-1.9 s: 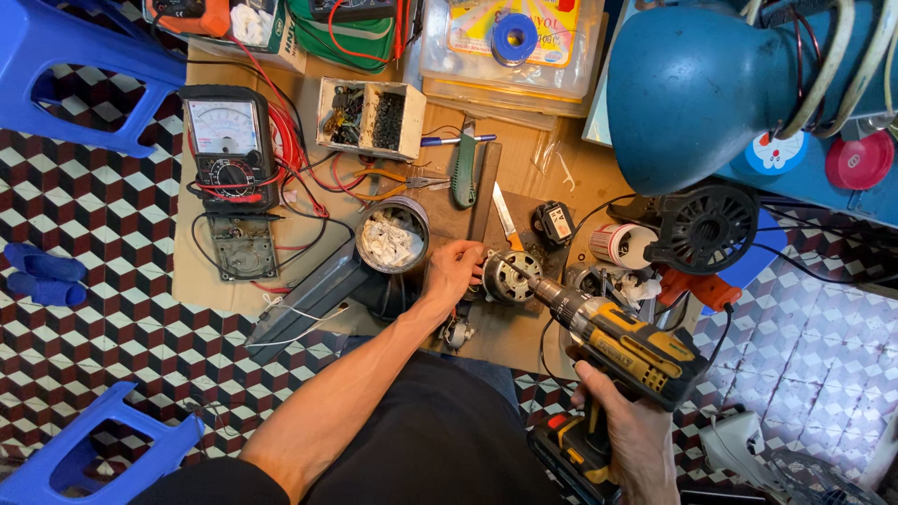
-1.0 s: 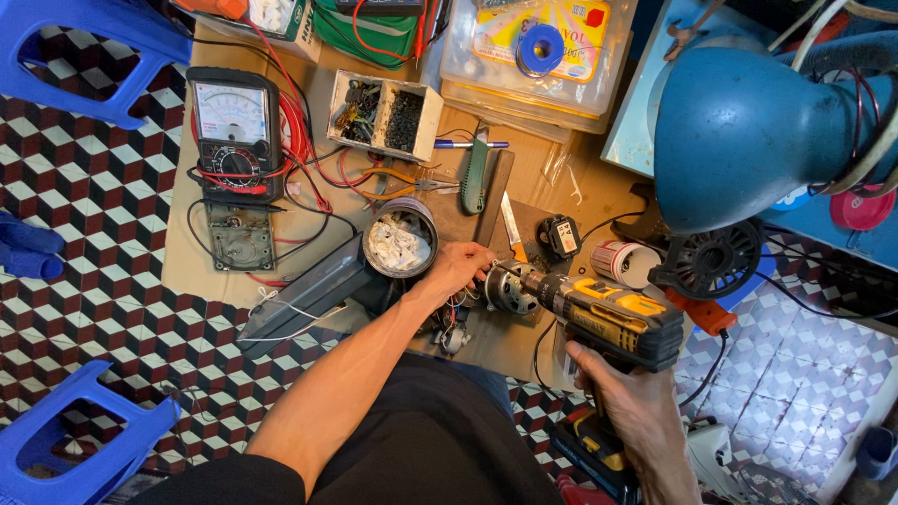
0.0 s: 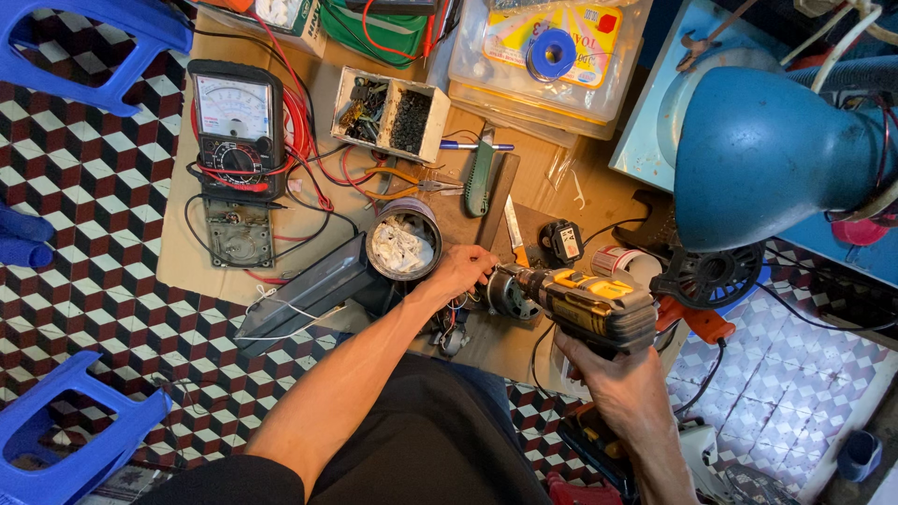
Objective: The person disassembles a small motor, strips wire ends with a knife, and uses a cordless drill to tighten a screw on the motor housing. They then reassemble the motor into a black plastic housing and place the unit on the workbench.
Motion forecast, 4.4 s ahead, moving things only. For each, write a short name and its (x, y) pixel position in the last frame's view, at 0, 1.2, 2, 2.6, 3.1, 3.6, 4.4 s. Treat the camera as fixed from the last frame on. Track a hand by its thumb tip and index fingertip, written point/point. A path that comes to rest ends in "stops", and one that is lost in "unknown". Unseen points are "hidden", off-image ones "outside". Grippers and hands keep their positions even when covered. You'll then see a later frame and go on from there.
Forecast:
right hand: (563, 342)/(569, 338) (562, 342)/(575, 326) (566, 339)/(585, 314) (564, 333)/(575, 318) (565, 339)/(583, 326) (573, 350)/(588, 336) (574, 340)/(591, 318)

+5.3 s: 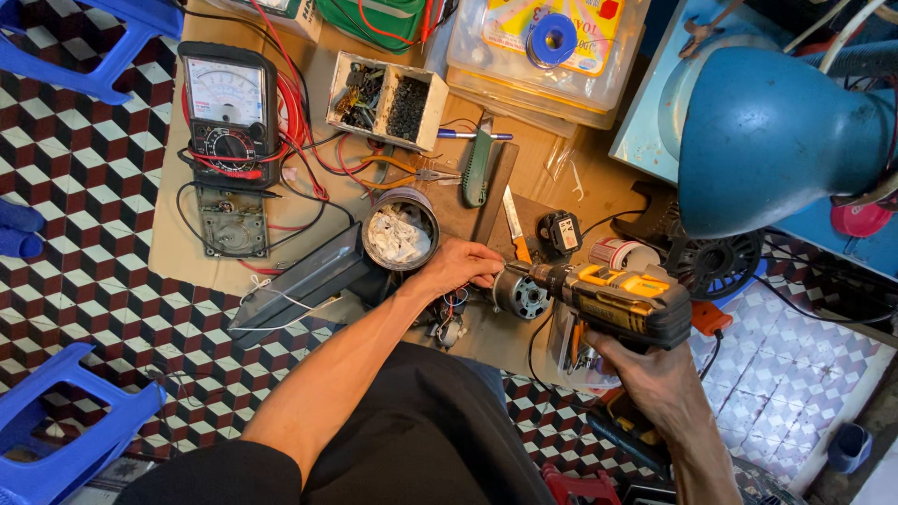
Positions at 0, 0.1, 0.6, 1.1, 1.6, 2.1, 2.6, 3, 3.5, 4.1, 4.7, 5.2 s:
yellow and black cordless drill: (623, 303) (620, 302) (606, 308) (611, 308) (603, 302) (605, 306) (625, 335) outside (773, 435) (768, 304) (739, 295) (739, 295)
small round metal motor: (522, 295) (522, 295) (520, 294) (520, 291) (519, 289) (519, 290) (520, 293) (527, 306) (529, 307) (487, 296) (516, 283) (529, 262)
left hand: (499, 266)/(502, 261) (499, 265)/(502, 261) (499, 262)/(500, 261) (494, 262)/(498, 260) (493, 260)/(496, 259) (497, 262)/(501, 257) (503, 262)/(506, 258) (521, 290)/(502, 263) (536, 334)/(525, 264) (498, 318)/(479, 257) (518, 318)/(511, 247) (531, 294)/(515, 231)
right hand: (592, 342)/(601, 318) (591, 342)/(602, 317) (574, 340)/(589, 324) (576, 337)/(588, 327) (569, 331)/(582, 328) (572, 334)/(585, 327) (585, 356)/(598, 329) outside (737, 413)/(734, 401) (745, 294)/(735, 284) (795, 442)/(801, 431) (564, 282)/(564, 268)

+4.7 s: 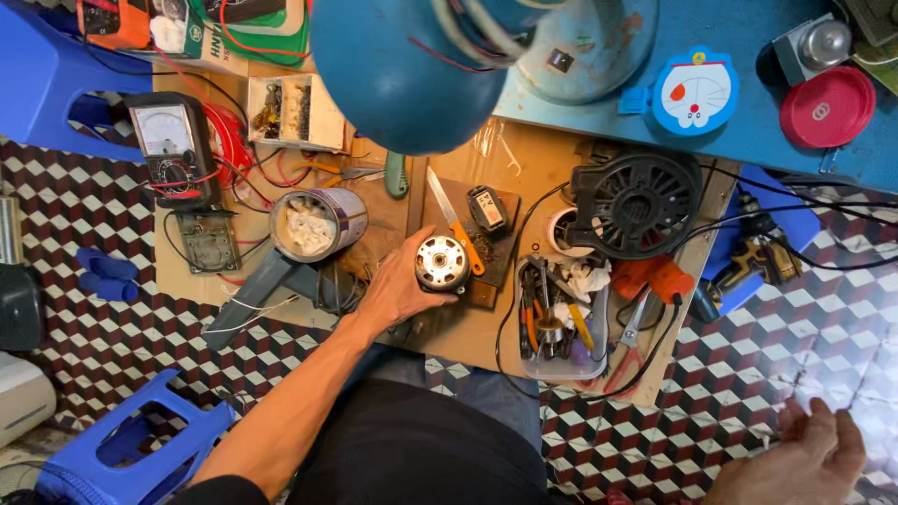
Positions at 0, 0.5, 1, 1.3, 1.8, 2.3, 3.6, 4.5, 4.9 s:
small round metal motor: (442, 262) (437, 236) (409, 224) (415, 225) (406, 234) (405, 235) (406, 236) (399, 229) (400, 228)
left hand: (451, 300)/(429, 225) (447, 270)/(417, 205) (430, 254)/(397, 194) (423, 250)/(394, 194) (425, 256)/(387, 205) (428, 258)/(388, 205) (422, 259)/(390, 205) (423, 249)/(384, 200) (424, 252)/(384, 199)
right hand: (824, 431)/(837, 417) (461, 249)/(468, 236) (414, 241)/(413, 213) (413, 253)/(410, 218) (408, 269)/(396, 231) (409, 267)/(402, 229) (411, 271)/(407, 234) (405, 255)/(404, 224) (407, 258)/(396, 223)

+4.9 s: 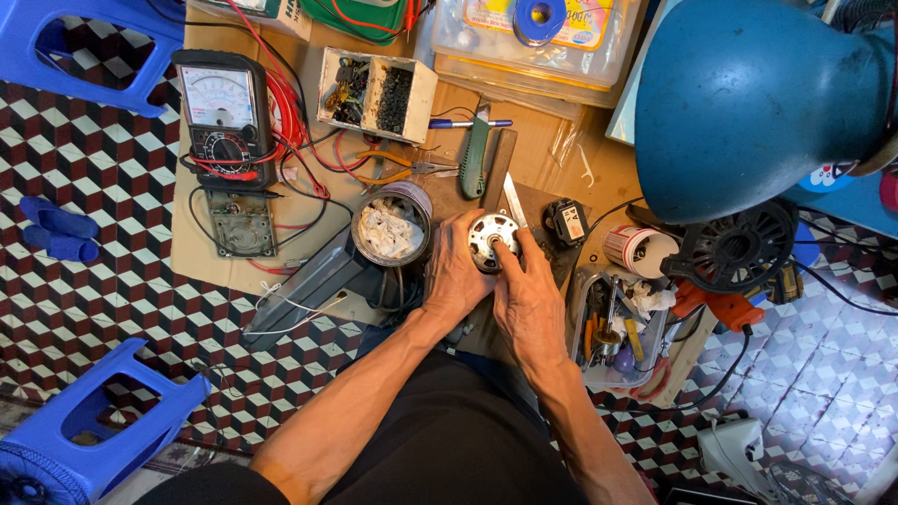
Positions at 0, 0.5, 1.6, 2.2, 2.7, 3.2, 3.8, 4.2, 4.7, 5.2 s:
small round metal motor: (494, 243) (496, 242) (475, 234) (476, 250) (467, 252) (473, 242) (484, 230) (483, 228) (486, 224) (496, 230)
small black flashlight with white label: (565, 222) (565, 222) (565, 222) (565, 222) (565, 222) (567, 220) (560, 304) (535, 308) (555, 289) (551, 291)
left hand: (507, 266)/(475, 209) (505, 266)/(477, 208) (506, 269)/(463, 210) (504, 285)/(472, 221) (489, 287)/(463, 225) (491, 276)/(463, 217) (503, 266)/(469, 209) (510, 262)/(467, 208) (505, 261)/(469, 205) (507, 267)/(475, 202)
right hand: (505, 277)/(500, 241) (505, 282)/(499, 239) (534, 305)/(533, 302) (627, 369)/(661, 356) (606, 338)/(634, 318) (550, 219)/(592, 187) (527, 308)/(586, 266) (504, 315)/(565, 260) (515, 290)/(599, 232) (514, 294)/(579, 234)

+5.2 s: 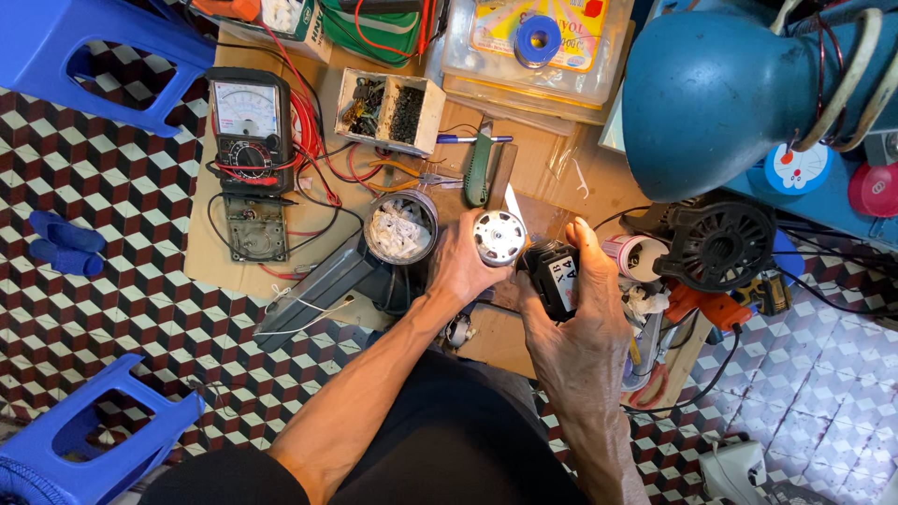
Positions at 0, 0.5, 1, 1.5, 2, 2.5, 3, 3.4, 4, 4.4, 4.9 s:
small round metal motor: (498, 238) (495, 252) (484, 257) (491, 256) (507, 259) (512, 283) (516, 288) (506, 345) (535, 368) (570, 355) (563, 361)
black plastic housing with wrapped cord: (323, 290) (323, 290) (323, 290) (323, 290) (323, 290) (357, 275) (357, 274) (358, 293) (346, 342) (372, 332) (412, 332)
small black flashlight with white label: (554, 278) (551, 296) (578, 312) (591, 284) (565, 221) stops
left hand: (510, 271)/(479, 210) (501, 273)/(480, 222) (497, 281)/(474, 225) (500, 285)/(481, 220) (365, 321)/(344, 291) (351, 324)/(322, 257) (352, 313)/(322, 253) (341, 328)/(322, 264) (338, 384)/(300, 317) (357, 359)/(312, 315) (392, 362)/(356, 306)
right hand: (521, 280)/(579, 223) (519, 299)/(571, 244) (551, 315)/(602, 277) (573, 286)/(620, 261) (551, 230)/(596, 197) (494, 316)/(529, 250) (490, 307)/(540, 254) (485, 347)/(542, 320) (519, 376)/(577, 332) (550, 366)/(618, 329) (568, 366)/(607, 340)

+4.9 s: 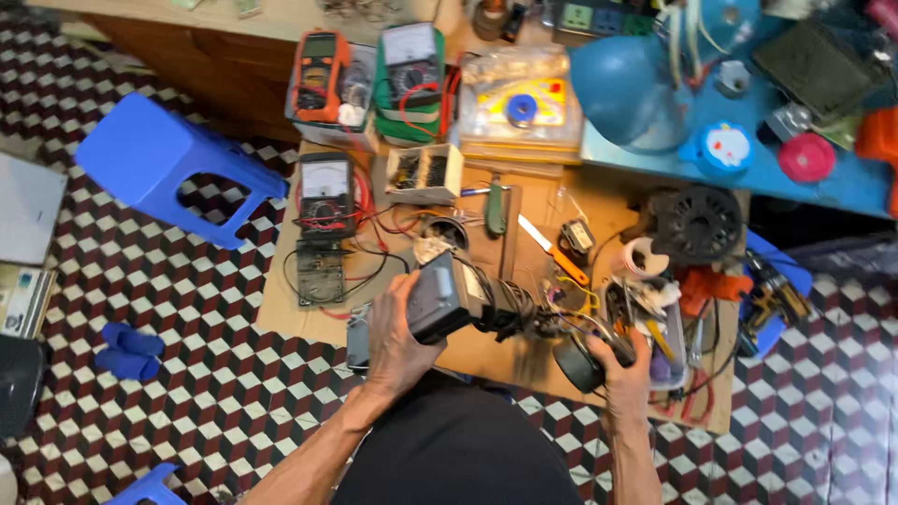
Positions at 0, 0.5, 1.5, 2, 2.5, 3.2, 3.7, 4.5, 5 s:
small round metal motor: (592, 355) (578, 342) (370, 270) (351, 226) (362, 224) (374, 205) (382, 215) (395, 207) (395, 207)
black plastic housing with wrapped cord: (455, 296) (432, 301) (289, 345) (374, 318) (391, 310) (392, 291) (388, 305) (405, 313) (405, 313)
left hand: (439, 334)/(411, 272) (418, 342)/(384, 284) (296, 368)/(249, 365) (372, 321)/(357, 342) (393, 306)/(378, 325) (391, 284)/(377, 303) (388, 302)/(389, 301) (384, 313)/(376, 318) (361, 317)/(384, 335)
right hand: (594, 345)/(628, 331) (577, 328)/(605, 312) (330, 277)/(377, 218) (330, 247)/(347, 193) (354, 247)/(358, 186) (359, 227)/(367, 161) (365, 235)/(372, 174) (417, 201)/(427, 164) (514, 228)/(480, 234)

